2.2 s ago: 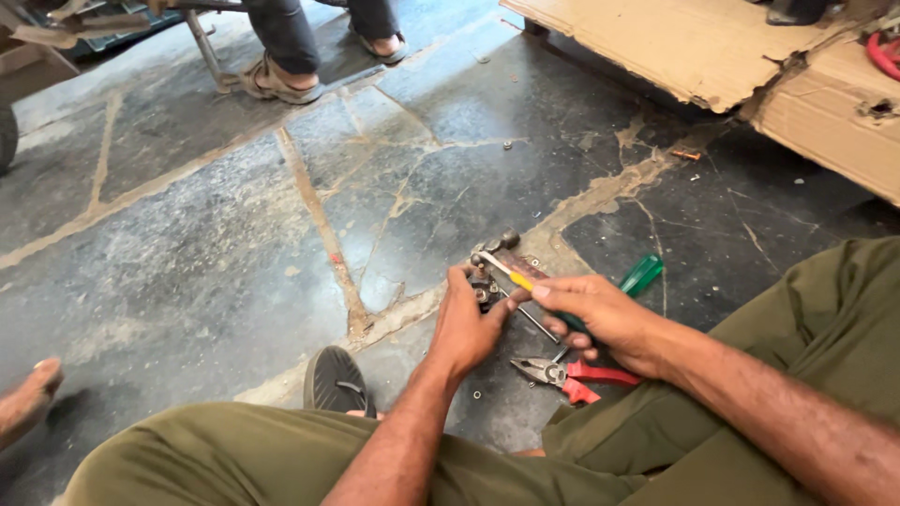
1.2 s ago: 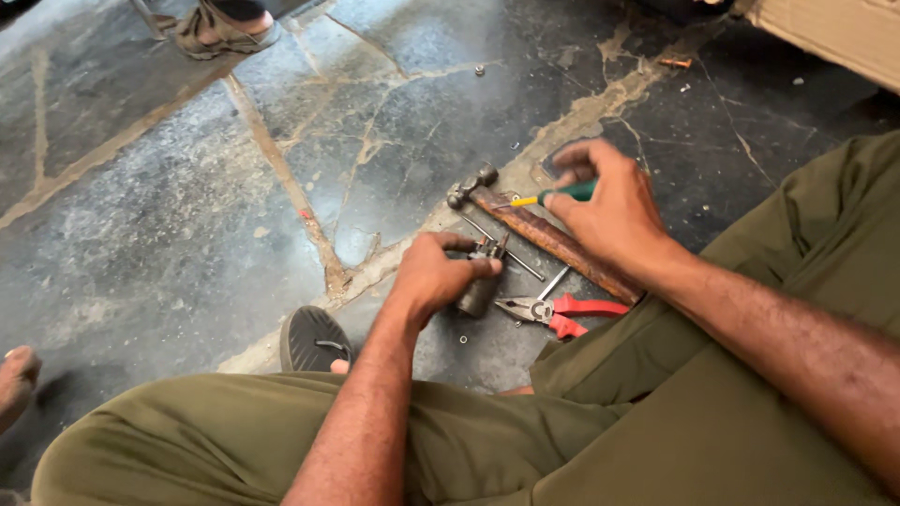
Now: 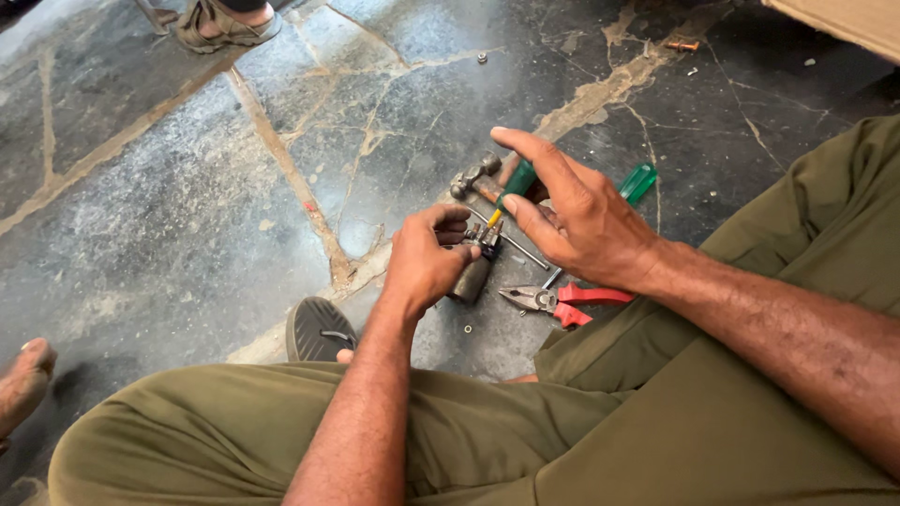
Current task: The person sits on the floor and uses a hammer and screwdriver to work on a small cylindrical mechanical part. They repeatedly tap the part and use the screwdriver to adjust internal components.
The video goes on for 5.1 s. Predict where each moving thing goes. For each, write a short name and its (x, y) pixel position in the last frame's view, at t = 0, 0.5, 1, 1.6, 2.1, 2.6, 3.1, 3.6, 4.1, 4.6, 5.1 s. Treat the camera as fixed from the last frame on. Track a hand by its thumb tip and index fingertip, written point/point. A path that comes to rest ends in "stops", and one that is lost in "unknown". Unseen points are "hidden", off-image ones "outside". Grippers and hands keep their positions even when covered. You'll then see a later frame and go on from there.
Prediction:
green screwdriver with yellow sleeve: (505, 201) (502, 204) (457, 197) (449, 202) (453, 203) (458, 207) stops
wooden-handled ball-peen hammer: (543, 219) (543, 219) (543, 219) (543, 219) (523, 225) (522, 128) (454, 173) (468, 165) (457, 178) (448, 174) (463, 169)
cylindrical metal solenoid part: (474, 270) (474, 270) (469, 268) (465, 277) (470, 275) (468, 277) (472, 256) stops
left hand: (475, 253)/(464, 214) (476, 250)/(467, 211) (468, 213)/(468, 199) (465, 217)/(465, 215) (467, 218)/(464, 222) (469, 222)/(465, 217) (468, 213)/(465, 214) stops
right hand: (511, 205)/(497, 130) (507, 210)/(492, 131) (457, 205)/(417, 115) (523, 276)/(539, 230) (536, 227)/(539, 184) (541, 129)/(552, 110) (520, 211)/(521, 111) (517, 201)/(514, 89) (517, 218)/(511, 107) (528, 245)/(524, 129) (529, 228)/(529, 115)

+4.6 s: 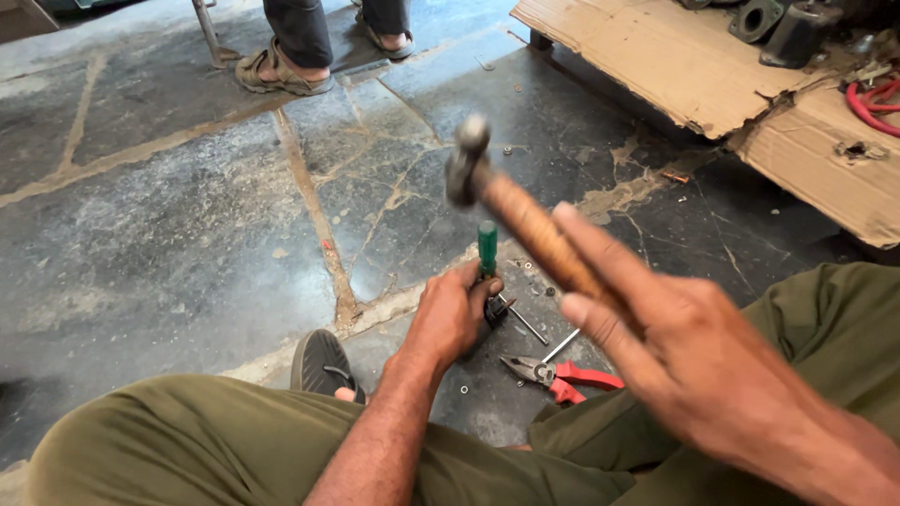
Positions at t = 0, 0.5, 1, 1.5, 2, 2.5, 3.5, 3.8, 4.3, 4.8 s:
green screwdriver with yellow sleeve: (488, 271) (489, 273) (488, 271) (483, 268) (484, 264) (482, 264) (475, 255) (481, 260) (479, 258) (485, 252)
wooden-handled ball-peen hammer: (541, 239) (553, 238) (548, 247) (537, 245) (541, 238) (534, 244) (588, 316) (575, 324) (546, 359) (546, 359)
cylindrical metal solenoid part: (488, 319) (490, 320) (492, 321) (490, 321) (491, 319) (489, 322) (488, 319) (491, 318) (484, 318) (482, 355)
left hand: (493, 283)/(489, 278) (493, 283)/(491, 279) (498, 281)/(491, 282) (496, 275)/(490, 271) (509, 260)/(496, 261) (505, 253)/(496, 262) (497, 250)/(486, 262) (499, 267)/(484, 273) (490, 277)/(481, 275) (493, 272)/(489, 270)
right hand: (567, 313)/(571, 220) (572, 298)/(578, 209) (565, 304)/(567, 218) (557, 303)/(560, 217) (558, 299)/(561, 212) (552, 299)/(556, 213) (568, 293)/(567, 309) (554, 306)/(560, 317) (599, 122)/(609, 133) (484, 127)/(496, 78)

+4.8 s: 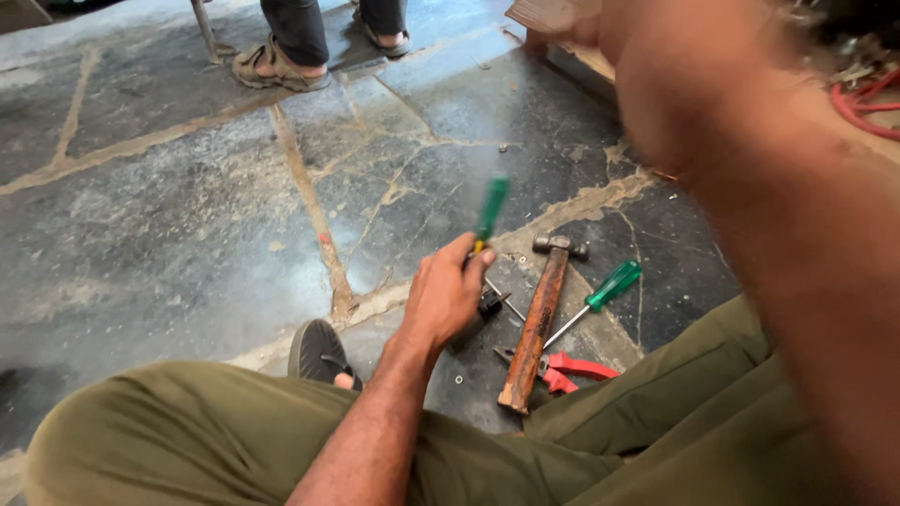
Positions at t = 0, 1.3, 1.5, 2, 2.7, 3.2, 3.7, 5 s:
green screwdriver with yellow sleeve: (482, 236) (561, 189) (581, 169) (632, 88) (523, 241) (499, 326) (555, 236) (629, 267)
left hand: (490, 256)/(486, 255) (530, 208)/(495, 72) (538, 208)/(508, 79) (513, 8)/(572, 30) (497, 169)/(535, 198) (475, 273)/(500, 280) (501, 238)/(522, 234) (503, 328)/(487, 259)
right hand: (483, 106)/(495, 59) (545, 180)/(521, 103) (556, 159)/(524, 110) (587, 4)/(619, 27) (528, 207)/(494, 238) (540, 243)/(556, 258) (607, 211)/(591, 224) (611, 243)/(620, 210)

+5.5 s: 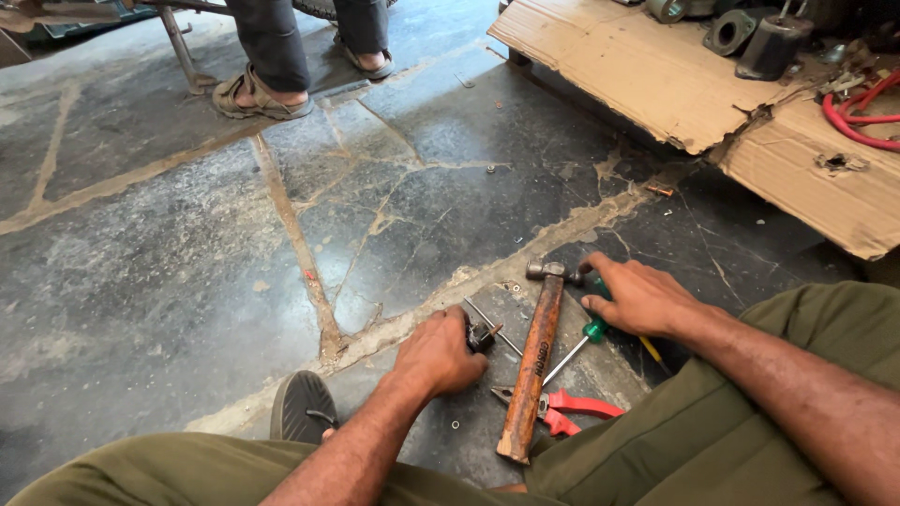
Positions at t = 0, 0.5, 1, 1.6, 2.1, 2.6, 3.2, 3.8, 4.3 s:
green screwdriver with yellow sleeve: (626, 318) (627, 318) (627, 320) (628, 322) (626, 320) (625, 321) (623, 320) (637, 140) hidden
cylindrical metal solenoid part: (470, 343) (465, 339) (465, 341) (462, 344) (467, 350) (455, 338) (431, 300) (432, 305) (439, 313)
left hand: (479, 359)/(456, 321) (482, 358)/(453, 330) (482, 361)/(446, 332) (482, 357)/(442, 350) (486, 373)/(436, 324) (469, 321)/(447, 332) (416, 269)/(442, 282) (421, 273)/(443, 290) (429, 277)/(447, 291)
right hand: (586, 300)/(589, 264) (584, 300)/(587, 263) (585, 302)/(587, 264) (586, 304)/(588, 266) (585, 305)/(587, 266) (584, 303)/(587, 264) (583, 304)/(585, 264) (637, 168)/(602, 127) (650, 87)/(616, 37)

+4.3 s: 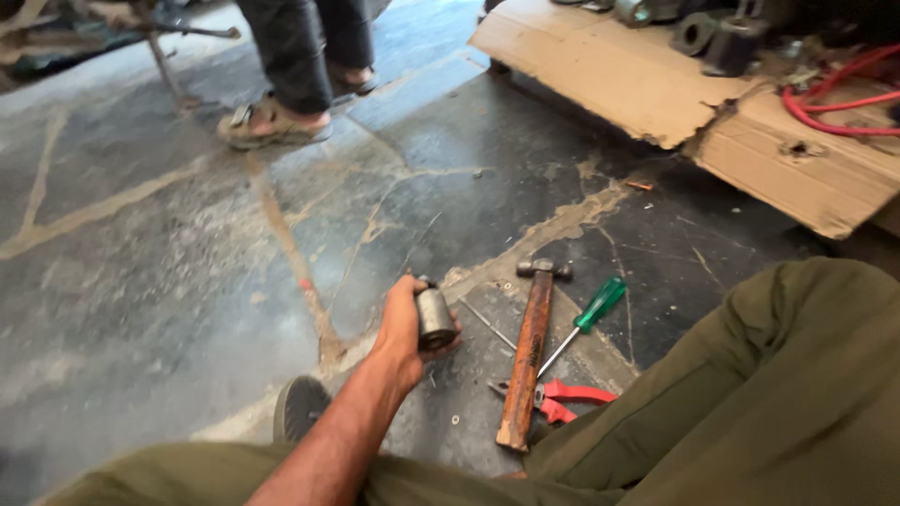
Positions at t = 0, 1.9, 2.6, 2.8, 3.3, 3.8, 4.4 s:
green screwdriver with yellow sleeve: hidden hidden (651, 282) (648, 280) (646, 281) (647, 279) (505, 281)
cylindrical metal solenoid part: (433, 315) (446, 317) (444, 316) (432, 307) (419, 297) (427, 299) (437, 329)
left hand: (423, 280)/(441, 294) (446, 286)/(456, 303) (436, 287)/(455, 299) (419, 275)/(445, 281) (397, 242)/(420, 253) (399, 238)/(437, 260) (434, 285)/(438, 296)
right hand: (632, 88)/(598, 41) (710, 59)/outside (627, 296)/(622, 278) (629, 296)/(626, 280) (630, 298)/(627, 281) (624, 292)/(625, 276) (527, 317)/(499, 283)

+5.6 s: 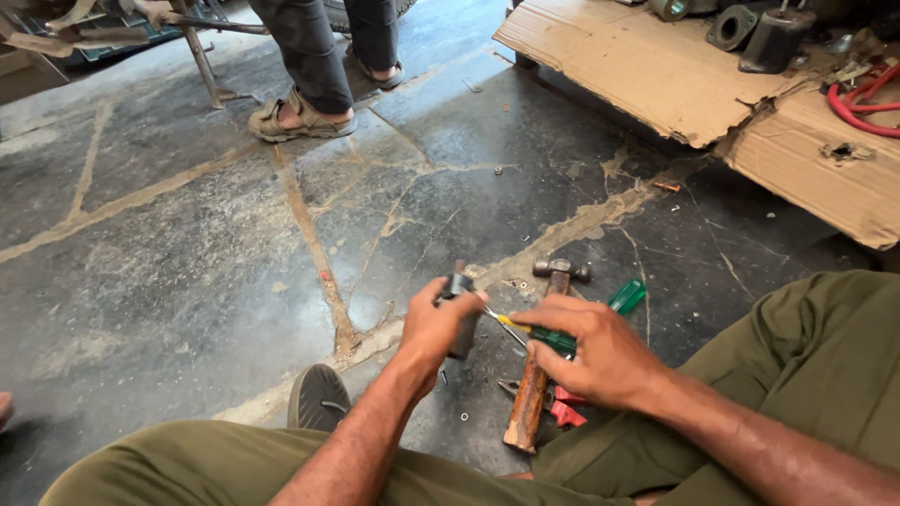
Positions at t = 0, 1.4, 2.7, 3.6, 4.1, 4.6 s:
green screwdriver with yellow sleeve: (532, 332) (545, 335) (552, 315) (564, 313) stops
cylindrical metal solenoid part: (460, 318) (471, 325) (502, 335) (513, 338) (511, 341) (521, 342)
left hand: (482, 299)/(472, 296) (499, 310)/(495, 316) (541, 352)/(517, 314) (548, 358)/(524, 318) (545, 344)/(543, 352) (556, 378)/(540, 339)
right hand: (538, 349)/(520, 316) (531, 344)/(523, 317) (528, 300)/(530, 333) (529, 307)/(529, 318) (531, 312)/(526, 297) (526, 310)/(528, 310)

